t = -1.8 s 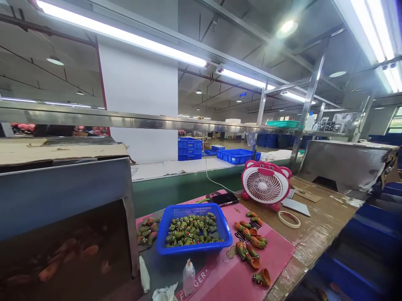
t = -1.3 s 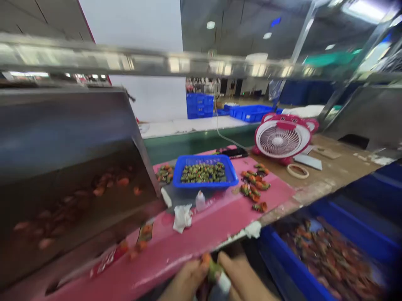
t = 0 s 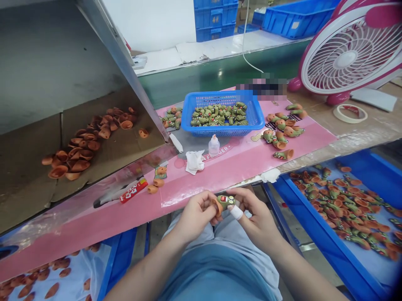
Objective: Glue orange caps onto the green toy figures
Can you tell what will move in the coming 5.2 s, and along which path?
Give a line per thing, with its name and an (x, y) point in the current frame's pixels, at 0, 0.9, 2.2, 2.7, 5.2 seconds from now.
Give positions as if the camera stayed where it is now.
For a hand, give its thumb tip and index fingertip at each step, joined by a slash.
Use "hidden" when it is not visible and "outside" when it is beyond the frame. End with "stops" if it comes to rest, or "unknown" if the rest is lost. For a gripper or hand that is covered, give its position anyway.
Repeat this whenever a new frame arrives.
green toy figure with orange cap: (224, 202) (229, 204) (224, 213) (226, 215) (259, 131)
left hand: (219, 208)/(220, 207) (227, 210)/(228, 211) (214, 194)/(217, 217) (219, 194)/(218, 217) unknown
right hand: (231, 207)/(227, 194) (235, 214)/(232, 203) (224, 221)/(232, 222) (227, 221)/(231, 224) (325, 192)/(329, 193)

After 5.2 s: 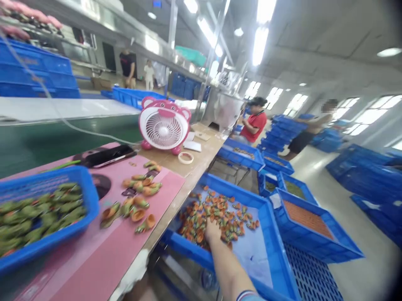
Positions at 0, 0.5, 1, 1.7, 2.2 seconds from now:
green toy figure with orange cap: hidden (223, 215) outside hidden hidden
right hand: (208, 223)/(211, 220) (208, 222)/(210, 218) outside unknown

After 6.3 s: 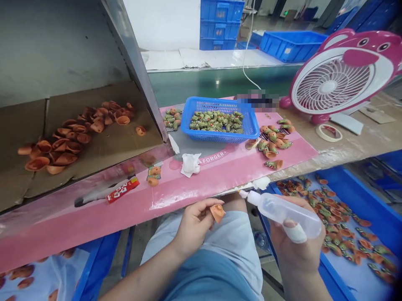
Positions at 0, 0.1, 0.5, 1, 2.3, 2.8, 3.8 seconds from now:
clear plastic glue bottle: (286, 214) (291, 219) (272, 244) (263, 241) (258, 237) (259, 231) (258, 235)
left hand: (218, 211)/(223, 205) (217, 209)/(223, 203) (218, 208)/(220, 207) (219, 209)/(220, 208) (215, 203)/(215, 203) (213, 203)/(215, 203) (214, 207)/(216, 205)
right hand: (288, 221)/(278, 200) (290, 226)/(280, 204) (265, 255)/(273, 221) (255, 246)/(265, 220) (254, 243)/(260, 219) (254, 236)/(262, 215) (252, 240)/(261, 218)

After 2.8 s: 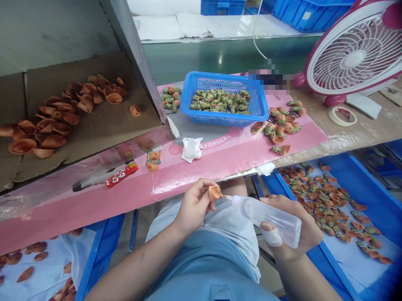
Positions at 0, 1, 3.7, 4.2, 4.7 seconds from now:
clear plastic glue bottle: (268, 219) (266, 222) (210, 138) stops
orange cone cap: (214, 193) (216, 195) hidden (182, 181) (214, 196)
green toy figure: hidden hidden hidden (234, 104) (226, 197)
right hand: (259, 222)/(270, 202) (257, 226)/(269, 205) (199, 95)/(203, 91) (229, 105)/(227, 103) (232, 205)/(223, 191)

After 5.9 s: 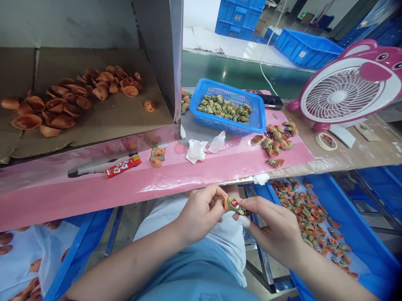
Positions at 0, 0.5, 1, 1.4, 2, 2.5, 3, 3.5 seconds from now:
green toy figure: (236, 207) (237, 201) (233, 201) (232, 209) (228, 204) (229, 200) (235, 201) (239, 202)
left hand: (222, 201)/(228, 202) (220, 189)/(227, 206) (223, 189)/(223, 211) (225, 197)/(223, 217) (221, 190)/(219, 211) (217, 185)/(219, 210) (221, 189)/(223, 212) (228, 189)/(224, 207)
right hand: (240, 216)/(237, 205) (239, 213)/(236, 199) (232, 209)/(235, 210) (233, 214)/(237, 218) (230, 213)/(233, 214) (229, 208)/(236, 211) (234, 207)/(236, 212) (237, 208)/(235, 208)

